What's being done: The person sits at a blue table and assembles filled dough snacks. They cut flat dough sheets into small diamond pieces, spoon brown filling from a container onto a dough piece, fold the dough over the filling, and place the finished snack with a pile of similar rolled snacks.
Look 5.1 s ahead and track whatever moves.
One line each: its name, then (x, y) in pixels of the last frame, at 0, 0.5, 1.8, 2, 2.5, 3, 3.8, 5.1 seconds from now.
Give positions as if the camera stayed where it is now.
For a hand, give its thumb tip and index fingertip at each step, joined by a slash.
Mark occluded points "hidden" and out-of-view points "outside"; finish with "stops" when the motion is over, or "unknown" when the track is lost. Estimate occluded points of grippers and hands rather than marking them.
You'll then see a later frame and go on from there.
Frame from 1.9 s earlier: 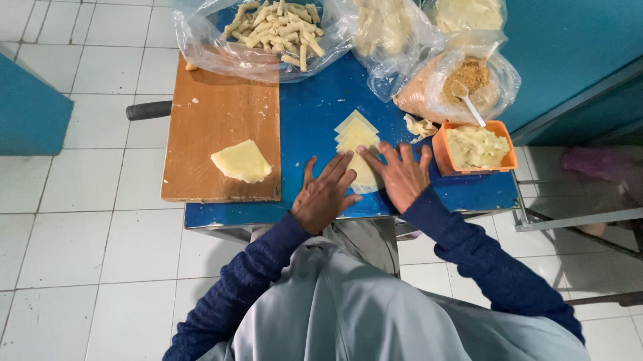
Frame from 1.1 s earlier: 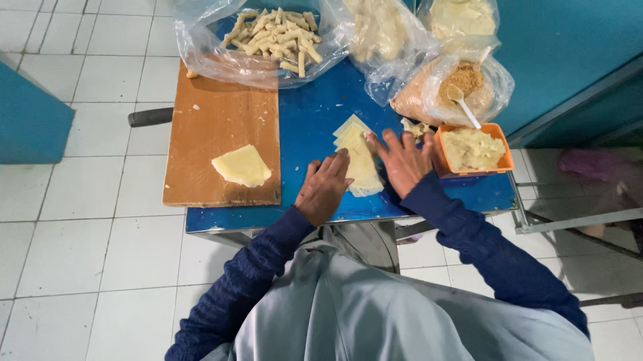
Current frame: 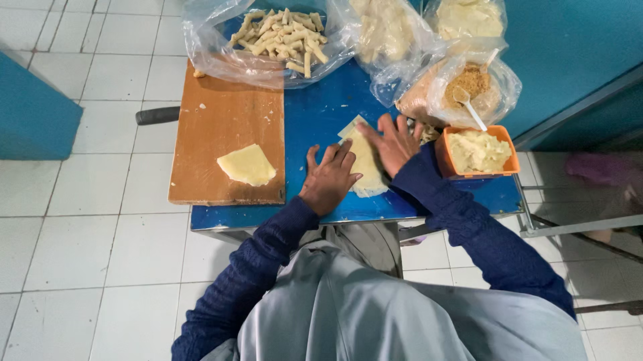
left hand: (360, 176)/(352, 156) (359, 177)/(351, 158) (356, 175)/(350, 158) (346, 177)/(349, 154) (350, 197)/(356, 181) (353, 199)/(355, 182) (349, 189)/(342, 184) (348, 186)/(348, 179)
right hand: (376, 135)/(354, 119) (381, 138)/(353, 123) (388, 135)/(373, 123) (381, 163)/(367, 145) (366, 169)/(367, 165) (396, 195)/(370, 177) (476, 122)/(479, 113) (486, 123)/(485, 117)

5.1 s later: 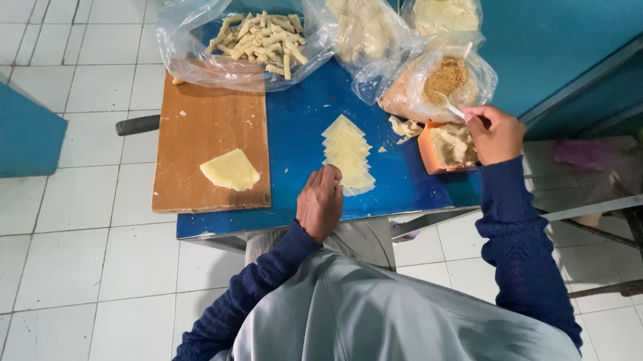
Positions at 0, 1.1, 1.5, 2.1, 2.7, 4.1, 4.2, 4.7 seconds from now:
white plastic spoon: (450, 107) (366, 182) (367, 183) (445, 90) (450, 95) stops
left hand: (336, 186)/(336, 179) (336, 187)/(334, 168) (341, 187)/(337, 169) (345, 193)/(344, 171) (345, 197)/(348, 180) (345, 184)/(347, 182) stops
right hand: (469, 115)/(468, 109) (395, 188)/(385, 181) (399, 189)/(388, 182) (448, 109)/(448, 90) (374, 192)/(371, 183) (372, 192)/(366, 175) (373, 190)/(370, 173) (376, 187)/(370, 177)

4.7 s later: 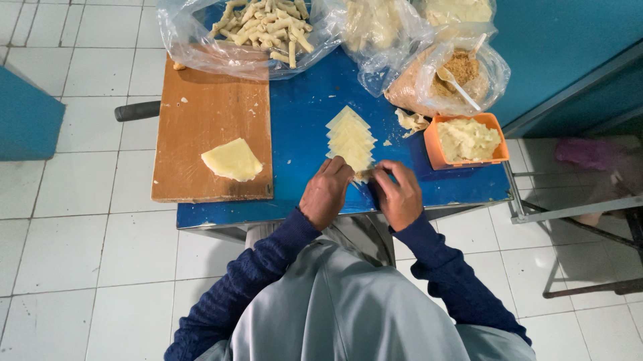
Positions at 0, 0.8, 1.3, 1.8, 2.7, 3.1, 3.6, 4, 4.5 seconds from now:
thin pale yellow dough wrapper: (362, 175) (356, 173) (353, 175) (353, 174) (351, 169) (349, 154) hidden hidden hidden
left hand: (349, 178)/(350, 175) (349, 168)/(348, 168) (347, 173)/(347, 172) (350, 173)/(346, 171) (345, 182)/(348, 167) (346, 191)/(351, 176) (353, 194)/(358, 177) stops
right hand: (379, 181)/(374, 170) (361, 171)/(360, 165) (357, 178)/(360, 171) (356, 172)/(358, 166) (370, 178)/(356, 160) (368, 150)/(348, 123) (347, 114)/(344, 78) (427, 43)/(422, 26) (470, 105)/(475, 99)

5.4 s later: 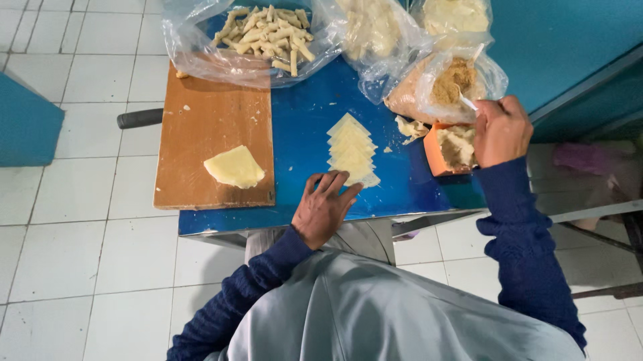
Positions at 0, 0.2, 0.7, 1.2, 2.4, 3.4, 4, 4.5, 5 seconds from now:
white plastic spoon: (466, 100) (472, 93) (459, 105) (457, 105) (370, 178) (456, 111) stops
left hand: (353, 202)/(361, 185) (353, 201)/(360, 185) (342, 183)/(332, 171) (341, 182)/(335, 173) (339, 177)/(334, 174) (350, 189)/(351, 168) (352, 192)/(352, 166) (354, 181)/(352, 174) (350, 176)/(351, 169)
right hand: (483, 117)/(478, 108) (491, 119)/(487, 108) (479, 121)/(479, 113) (476, 120)/(477, 112) (404, 189)/(391, 177) (385, 179)/(386, 168) (377, 178)/(375, 169) (368, 171)/(370, 166) (361, 174)/(362, 168)

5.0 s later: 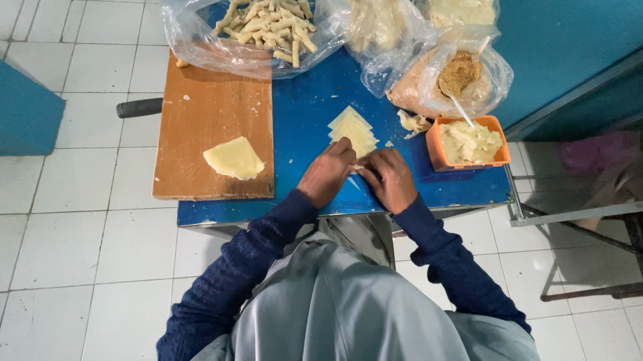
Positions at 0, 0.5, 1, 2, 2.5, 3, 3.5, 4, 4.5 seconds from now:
white plastic spoon: (459, 106) (459, 106) (459, 106) (458, 100) (458, 97) (459, 103) (464, 99) (461, 101) (371, 159)
thin pale yellow dough wrapper: (357, 167) (356, 163) (350, 156) hidden hidden hidden hidden hidden hidden
left hand: (351, 170)/(352, 163) (350, 161)/(349, 160) (342, 176)/(348, 160) (359, 191)/(360, 171) (358, 191)/(359, 172) (355, 191)/(357, 172) (349, 180)/(349, 162) (341, 170)/(332, 158) (340, 162)/(336, 156)
right hand: (362, 169)/(363, 162) (362, 165)/(363, 159) (369, 169)/(355, 146) (411, 44)/(412, 15) (465, 113)/(470, 102) (472, 112)/(472, 103) (477, 111)/(476, 102) (479, 116)/(474, 105) (388, 163)/(382, 157)

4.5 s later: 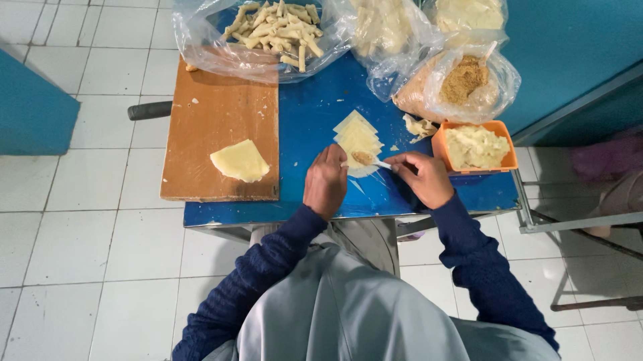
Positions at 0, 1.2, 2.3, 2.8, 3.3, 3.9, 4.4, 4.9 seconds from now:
white plastic spoon: (377, 162) (471, 97) (478, 97) stops
thin pale yellow dough wrapper: (361, 165) (360, 166) (358, 167) (361, 161) (359, 161) (360, 158) (358, 149) (352, 140)
left hand: (345, 166)/(341, 160) (347, 175)/(349, 158) (354, 183)/(353, 157) (354, 168)/(354, 161) (353, 159)/(353, 158) (353, 154)/(351, 154) (348, 172)/(351, 156) (357, 183)/(360, 161)
right hand: (394, 167)/(388, 160) (478, 106)/(471, 90) (373, 170)/(369, 162) (370, 157)/(371, 154) (364, 164)/(364, 158) (365, 161)/(365, 154) (371, 160)/(357, 141) (362, 143)/(352, 112)

